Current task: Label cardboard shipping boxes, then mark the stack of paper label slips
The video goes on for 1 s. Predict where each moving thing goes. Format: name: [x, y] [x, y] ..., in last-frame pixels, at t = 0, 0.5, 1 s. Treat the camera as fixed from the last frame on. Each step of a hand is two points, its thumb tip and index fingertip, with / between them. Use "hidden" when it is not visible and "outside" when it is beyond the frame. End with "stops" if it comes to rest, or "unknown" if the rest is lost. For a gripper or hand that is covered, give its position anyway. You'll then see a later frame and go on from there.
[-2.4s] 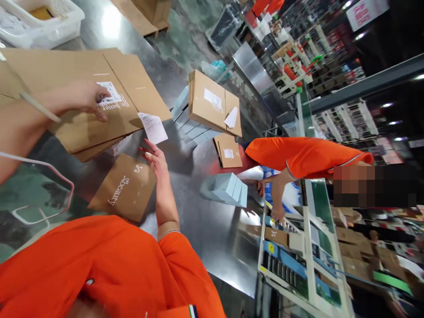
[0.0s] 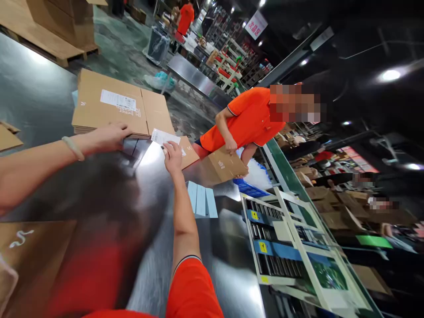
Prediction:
right hand: [166, 149]/[161, 144] [167, 154]/[164, 147] [163, 158]/[161, 150]

